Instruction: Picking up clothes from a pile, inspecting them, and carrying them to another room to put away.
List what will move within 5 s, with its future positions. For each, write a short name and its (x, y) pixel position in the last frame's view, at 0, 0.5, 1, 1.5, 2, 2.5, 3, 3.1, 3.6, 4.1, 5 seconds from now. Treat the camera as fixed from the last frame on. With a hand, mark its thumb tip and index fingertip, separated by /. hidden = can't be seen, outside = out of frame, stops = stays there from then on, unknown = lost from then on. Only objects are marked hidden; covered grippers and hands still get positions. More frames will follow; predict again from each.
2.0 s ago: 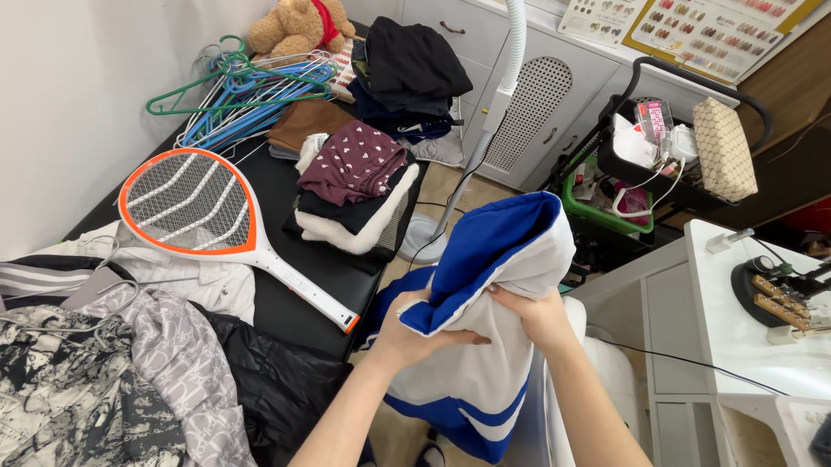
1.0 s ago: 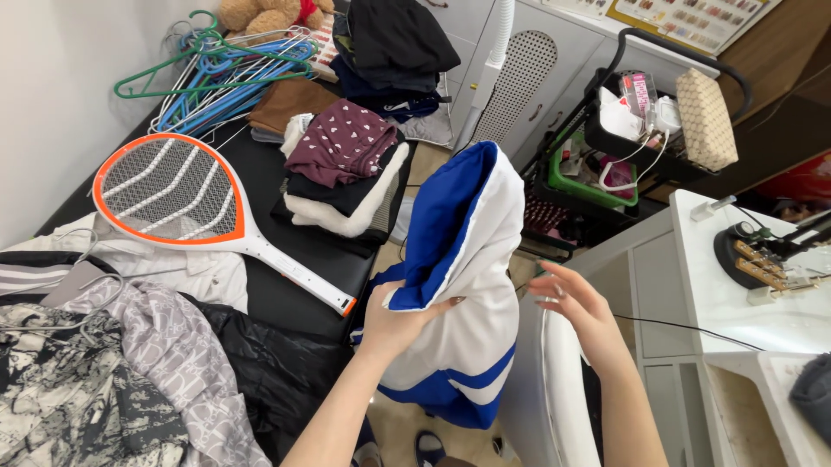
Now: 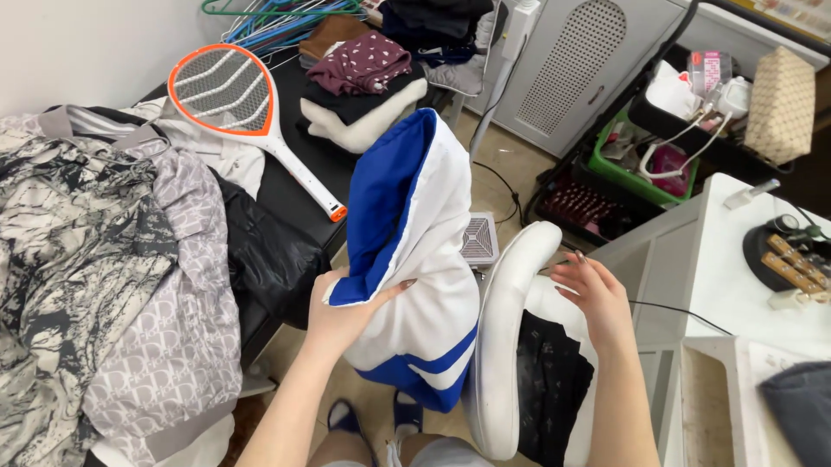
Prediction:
blue and white jacket: (413, 266) (401, 301) (431, 299) (429, 292) (426, 295) (424, 295) (412, 281) (406, 276) (359, 243) (309, 190) (312, 99)
folded black patterned garment: (552, 387) (552, 387) (551, 382) (549, 376) (549, 381) (552, 380) (568, 372) (572, 364) (634, 268) (507, 168) outside
left hand: (413, 286)/(376, 295) (398, 327)/(368, 331) (426, 325)/(399, 327) (426, 322)/(398, 334) (423, 323)/(392, 339) (420, 324)/(389, 338) (410, 300)/(390, 317) (404, 293)/(387, 307) (353, 240)/(328, 250) (294, 178)/(283, 200) (315, 106)/(306, 131)
right hand: (583, 258)/(566, 256) (581, 313)/(581, 308) (555, 392)/(593, 402) (551, 384)/(581, 397) (551, 386)/(566, 400) (552, 383)/(563, 387) (573, 367)/(580, 361) (583, 357)/(590, 350) (655, 273)/(667, 252) (552, 164)/(569, 148) outside

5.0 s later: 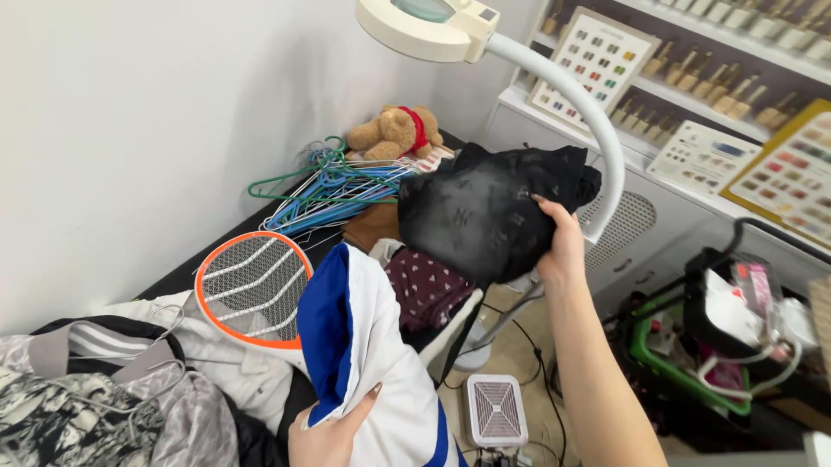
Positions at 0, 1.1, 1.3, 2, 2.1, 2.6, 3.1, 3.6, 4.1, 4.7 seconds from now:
blue and white jacket: (370, 370) (374, 327) (379, 326) (381, 331) (380, 330) (377, 332) (375, 336) (374, 343) (367, 379) outside
folded black patterned garment: (493, 214) (493, 184) (495, 182) (496, 181) (496, 179) (493, 182) (494, 186) stops
left hand: (376, 391)/(357, 409) (372, 324)/(365, 341) (374, 324)/(361, 356) (377, 330)/(368, 357) (378, 332)/(367, 364) (376, 338)/(367, 371) (374, 340)/(365, 373) (373, 346)/(363, 379) (368, 382)/(334, 436) outside
right hand: (539, 204)/(542, 193) (509, 197)/(507, 211) (509, 203)/(504, 225) (481, 195)/(507, 174) (473, 197)/(497, 179) (470, 197)/(492, 183) (471, 193)/(497, 181) (472, 187)/(497, 176) (417, 336)/(397, 269) outside

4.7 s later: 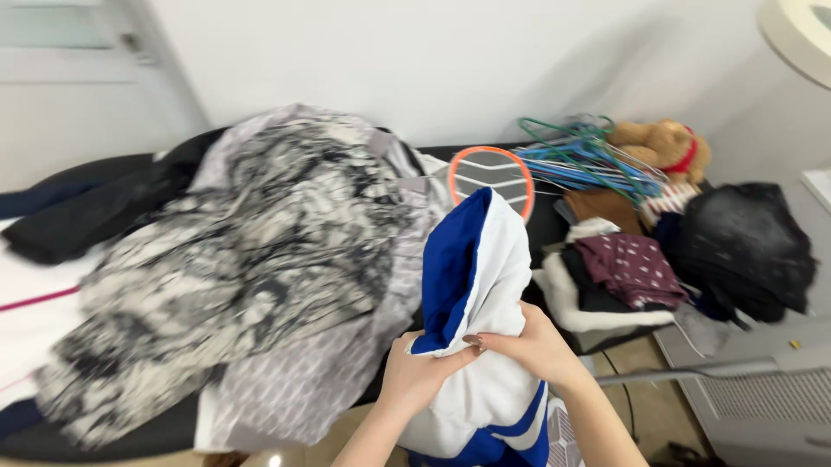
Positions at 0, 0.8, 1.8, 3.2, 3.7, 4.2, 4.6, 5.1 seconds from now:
blue and white jacket: (480, 331) (315, 422) outside outside outside outside outside outside
white door with frosted glass: (71, 84) (71, 84) (71, 84) (71, 84) (71, 84) (71, 84) outside outside
left hand: (480, 347)/(463, 360) (314, 446)/(305, 420) outside outside outside outside (93, 11)/(116, 11) (146, 46)/(166, 56)
right hand: (476, 338)/(473, 320) (312, 418)/(306, 403) outside outside outside outside outside outside/(24, 83)

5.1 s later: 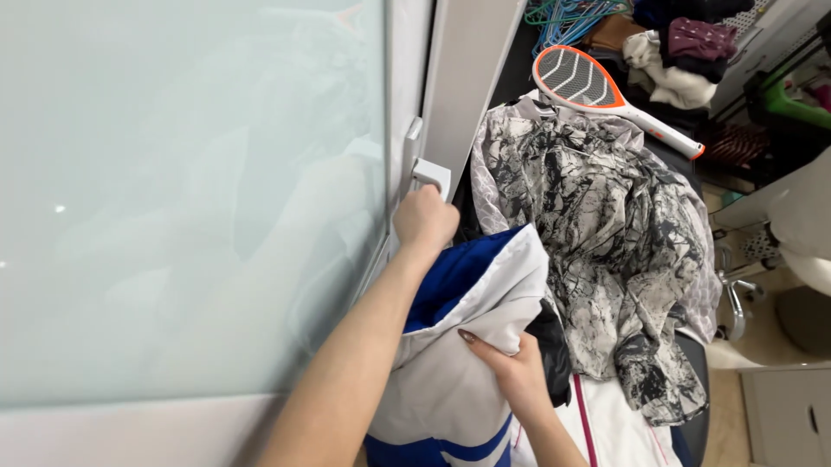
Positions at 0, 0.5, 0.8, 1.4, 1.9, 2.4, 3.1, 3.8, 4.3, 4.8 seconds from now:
blue and white jacket: (454, 357) (446, 358) (434, 350) (384, 314) (366, 276) (357, 250) (357, 194) (362, 154) (363, 158) (363, 162)
white door with frosted glass: (208, 221) (211, 228) (187, 230) (92, 193) outside outside (32, 81) stops
left hand: (438, 211)/(438, 206) (453, 201)/(439, 216) (415, 185)/(404, 195) (291, 151)/(289, 161) (192, 149)/(193, 150) (154, 93)/(105, 97) (292, 73)/(280, 66) (294, 16)/(271, 18) (291, 10)/(265, 15) (290, 13)/(281, 20)
right hand: (466, 340)/(466, 328) (458, 325)/(456, 321) (441, 322)/(440, 317) (352, 268)/(356, 269) (280, 206)/(290, 209) (274, 148)/(281, 154) (276, 44)/(289, 53) outside outside outside

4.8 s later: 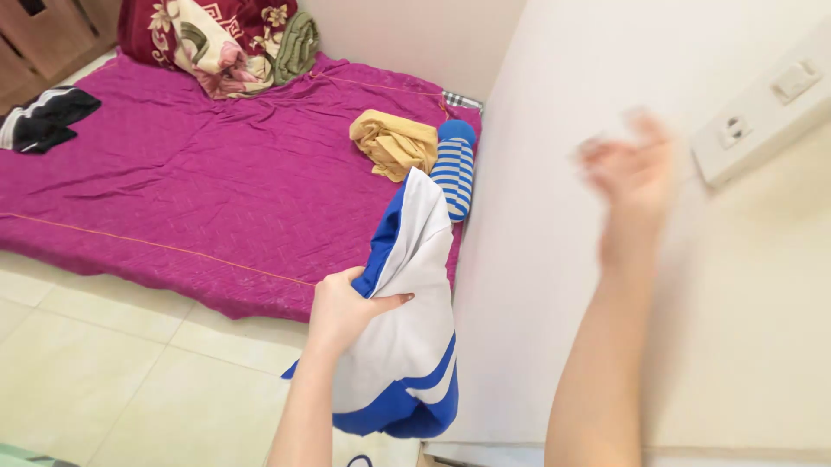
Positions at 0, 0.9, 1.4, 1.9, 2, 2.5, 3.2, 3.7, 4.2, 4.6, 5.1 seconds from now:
blue and white jacket: (396, 314) (392, 341) (408, 238) (403, 265) stops
left hand: (410, 297)/(383, 289) (376, 275)/(328, 254) (315, 283)/(315, 295) (338, 297)/(329, 301) (338, 298)/(327, 302) (309, 387)/(283, 380) outside outside outside outside outside
right hand: (592, 173)/(637, 122) (389, 319)/(392, 304) (416, 166)/(467, 144) (379, 271)/(387, 264) (379, 272)/(384, 264) (369, 324)/(363, 299) outside/(327, 433) outside outside outside outside

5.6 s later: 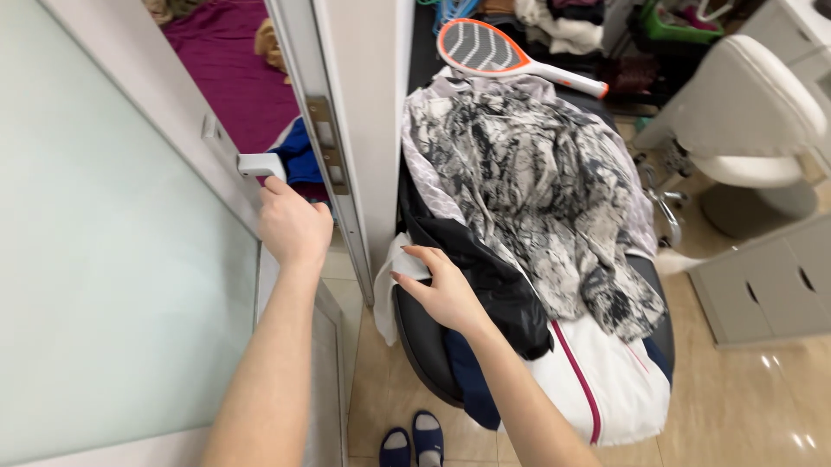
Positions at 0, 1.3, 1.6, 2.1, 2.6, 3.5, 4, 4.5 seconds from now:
white door with frosted glass: (130, 240) (166, 269) (130, 256) outside stops
left hand: (307, 214)/(279, 192) (321, 204)/(293, 191) (304, 198)/(262, 183) (242, 69)/(218, 53) outside outside outside outside
right hand: (397, 276)/(405, 249) (419, 259)/(426, 219) (402, 229)/(421, 176) (339, 113)/(399, 12) (222, 0)/outside outside outside outside

